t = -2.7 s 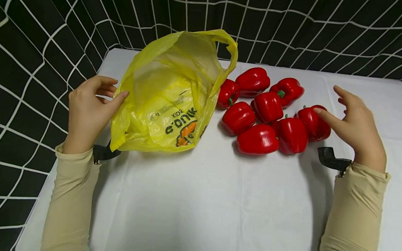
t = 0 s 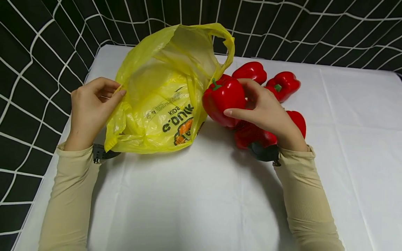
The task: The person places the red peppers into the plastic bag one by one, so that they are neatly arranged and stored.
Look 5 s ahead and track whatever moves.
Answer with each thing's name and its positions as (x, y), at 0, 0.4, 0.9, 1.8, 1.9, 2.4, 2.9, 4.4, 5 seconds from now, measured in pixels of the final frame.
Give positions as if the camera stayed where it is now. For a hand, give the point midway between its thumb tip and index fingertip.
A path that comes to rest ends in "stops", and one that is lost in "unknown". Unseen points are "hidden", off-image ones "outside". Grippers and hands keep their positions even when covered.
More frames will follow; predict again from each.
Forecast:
red bell pepper: (224, 101) (205, 103) (172, 90) (155, 112) (154, 111) (150, 97) stops
right hand: (235, 99) (218, 101) (187, 90) (175, 108) (178, 113) (173, 124) (174, 121) (263, 114) (286, 110)

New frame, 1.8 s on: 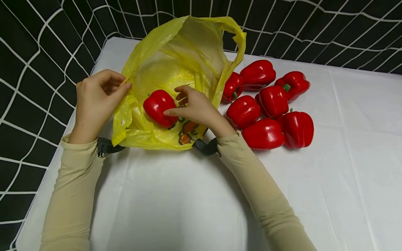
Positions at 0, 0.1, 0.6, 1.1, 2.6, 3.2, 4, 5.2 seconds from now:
red bell pepper: (161, 108) (160, 107) (156, 93) stops
right hand: (182, 104) (184, 110) (178, 121) (180, 118) (271, 114) (295, 111) (312, 116) (298, 124)

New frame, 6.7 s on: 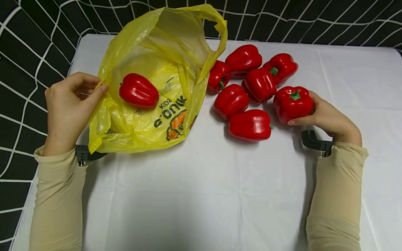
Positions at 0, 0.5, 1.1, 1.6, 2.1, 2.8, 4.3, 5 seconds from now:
red bell pepper: (293, 105) (300, 95) (287, 80) (218, 95) (170, 106) (160, 117) (146, 120) (146, 121)
right hand: (291, 109) (297, 102) (283, 91) (227, 100) (185, 108) (176, 118) (173, 117) (181, 104)

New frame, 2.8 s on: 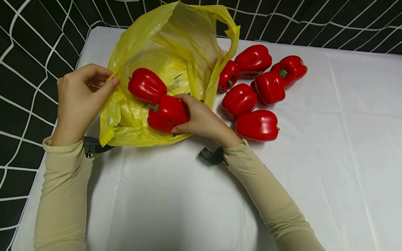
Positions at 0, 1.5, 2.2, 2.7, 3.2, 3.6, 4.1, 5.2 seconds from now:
red bell pepper: (168, 114) (154, 116) stops
right hand: (183, 115) (180, 114) (189, 101) (211, 101) (242, 103) (260, 111) (270, 116) (262, 127)

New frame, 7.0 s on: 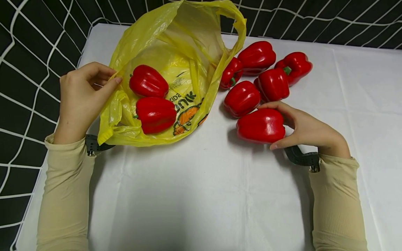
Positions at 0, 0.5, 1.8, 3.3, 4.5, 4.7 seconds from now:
red bell pepper: (261, 125) (256, 119) (176, 65) (172, 77) (157, 67) (157, 67)
right hand: (266, 127) (261, 121) (193, 71) (198, 84) (184, 84) (186, 82)

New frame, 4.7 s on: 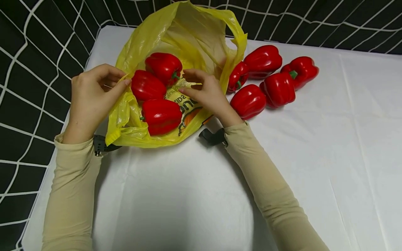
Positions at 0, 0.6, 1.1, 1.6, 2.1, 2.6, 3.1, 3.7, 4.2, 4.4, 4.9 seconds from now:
yellow plastic bag: (173, 75) (171, 73) (175, 76) (174, 86) stops
left hand: (143, 82) (137, 78) (137, 82) (132, 97) (134, 100) (140, 101) stops
right hand: (192, 85) (204, 95) (235, 95) (262, 98) (255, 103) stops

